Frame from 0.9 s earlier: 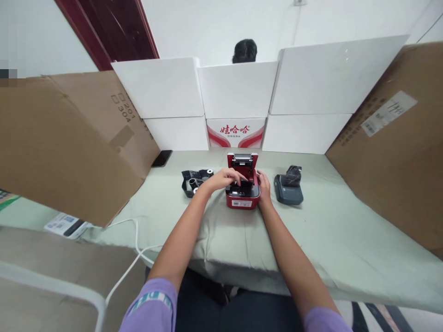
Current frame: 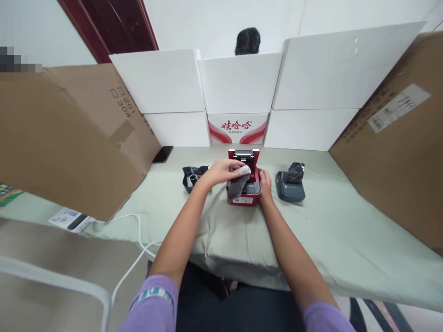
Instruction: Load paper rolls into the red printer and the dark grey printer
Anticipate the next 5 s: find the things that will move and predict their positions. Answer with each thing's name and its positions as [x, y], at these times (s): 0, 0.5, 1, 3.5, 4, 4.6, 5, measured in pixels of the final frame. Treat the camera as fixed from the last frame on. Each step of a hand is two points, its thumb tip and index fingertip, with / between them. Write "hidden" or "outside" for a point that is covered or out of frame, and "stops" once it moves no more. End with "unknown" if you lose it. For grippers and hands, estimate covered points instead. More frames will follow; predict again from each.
paper roll with black tail: [242, 172] [193, 153] [201, 162] stops
paper roll with black tail: [198, 189] [198, 189] [198, 189] [198, 189] [199, 189] [218, 180] [230, 171]
left hand: [242, 175]/[246, 166] [198, 153]/[194, 149] [205, 166]/[200, 161] [224, 217]/[226, 210] [199, 190]/[200, 184] [213, 169]/[220, 178] [245, 169]/[236, 171]

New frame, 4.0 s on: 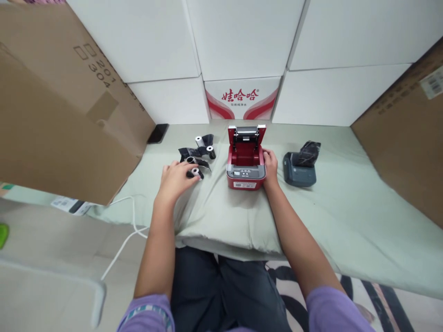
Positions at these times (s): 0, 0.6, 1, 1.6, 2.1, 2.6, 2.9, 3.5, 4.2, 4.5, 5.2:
paper roll with black tail: [197, 173] [217, 166] [230, 154] [244, 161] [244, 160] [245, 162] [245, 163] [245, 163] hidden hidden hidden
left hand: [198, 175]/[198, 169] [210, 153]/[219, 163] [249, 153]/[238, 155] [257, 152]/[254, 156] [258, 152]/[246, 150] [256, 149]/[252, 154] [239, 174]/[247, 167] [238, 183]/[249, 180] [232, 188]/[235, 168] [229, 179]/[229, 162] [228, 175]/[227, 159]
right hand: [265, 152]/[260, 151] [264, 152]/[260, 151] [265, 151]/[260, 151] [264, 152]/[260, 151] [264, 152]/[260, 151] [264, 152]/[260, 151] [264, 152]/[259, 151] [267, 148]/[263, 137] [259, 157]/[260, 145] stops

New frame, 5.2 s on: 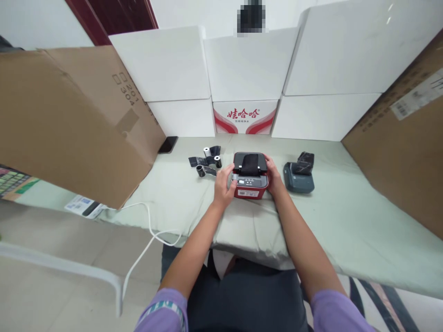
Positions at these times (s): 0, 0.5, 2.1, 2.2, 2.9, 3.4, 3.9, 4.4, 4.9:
red printer: [250, 175] [249, 175] [278, 144] stops
dark grey printer: [299, 178] [299, 178] [299, 178] [299, 178] [263, 176] [259, 179] stops
left hand: [235, 180]/[235, 166] [231, 176]/[234, 166] [280, 154]/[264, 132] [274, 153]/[257, 136] [254, 192]/[255, 168] [246, 175]/[250, 171] [247, 174]/[247, 174] [246, 173]/[246, 170] [242, 179]/[250, 175]
right hand: [267, 161]/[262, 155] [262, 167]/[259, 156] [286, 135]/[292, 128] [295, 141]/[300, 137] [277, 156]/[266, 158] [272, 165]/[269, 159] [271, 164]/[267, 161] stops

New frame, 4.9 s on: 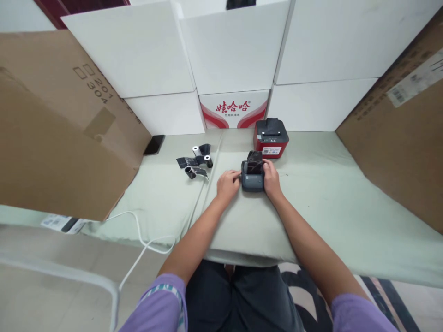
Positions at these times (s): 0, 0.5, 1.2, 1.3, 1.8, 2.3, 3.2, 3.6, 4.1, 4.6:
black paper roll with curled tail: hidden hidden hidden hidden hidden hidden [250, 171] [250, 171] [252, 168] [294, 145]
right hand: [265, 162]/[260, 161] [266, 161]/[260, 158] [271, 163]/[266, 162] [271, 163]/[267, 163] [270, 165]/[265, 164] [272, 165]/[267, 164] [263, 165]/[261, 157] [258, 167]/[253, 161] [254, 174]/[251, 169] [285, 152]/[293, 143]

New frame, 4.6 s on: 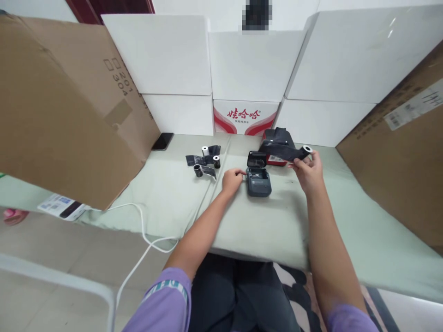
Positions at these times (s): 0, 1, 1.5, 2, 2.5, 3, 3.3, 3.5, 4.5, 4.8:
black paper roll with white end: [217, 161] [217, 161] [217, 161] [220, 156] [290, 153] [260, 165] [258, 173] [257, 173] hidden hidden
black paper roll with curled tail: [303, 153] [295, 172] [293, 171] [293, 171] [293, 171] [293, 171] [293, 171] [293, 171] [211, 149] [218, 162]
right hand: [294, 159]/[301, 152] [291, 175]/[295, 167] [254, 158]/[248, 155] [219, 159]/[217, 156] [283, 148]/[276, 144] [261, 168]/[254, 163] [257, 173]/[253, 170] [266, 165]/[263, 166] [210, 146]/[214, 146] [218, 152]/[223, 151]

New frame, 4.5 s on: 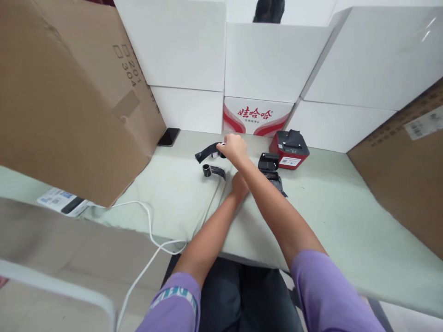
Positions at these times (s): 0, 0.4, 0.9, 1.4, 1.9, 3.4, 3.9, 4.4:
red printer: [289, 150] [289, 150] [289, 150] [289, 150] [289, 150] [286, 159] [271, 187] [269, 184]
dark grey printer: hidden hidden [271, 184] [270, 184] [274, 184] [324, 195] stops
black paper roll with curled tail: [221, 148] [227, 162] stops
right hand: [221, 145]/[225, 145] [229, 152]/[233, 151] [276, 178]/[272, 174] [275, 178]/[276, 167] [265, 194]/[277, 180] [297, 163]/[292, 156] [295, 185]/[291, 176] [288, 165]/[280, 165]

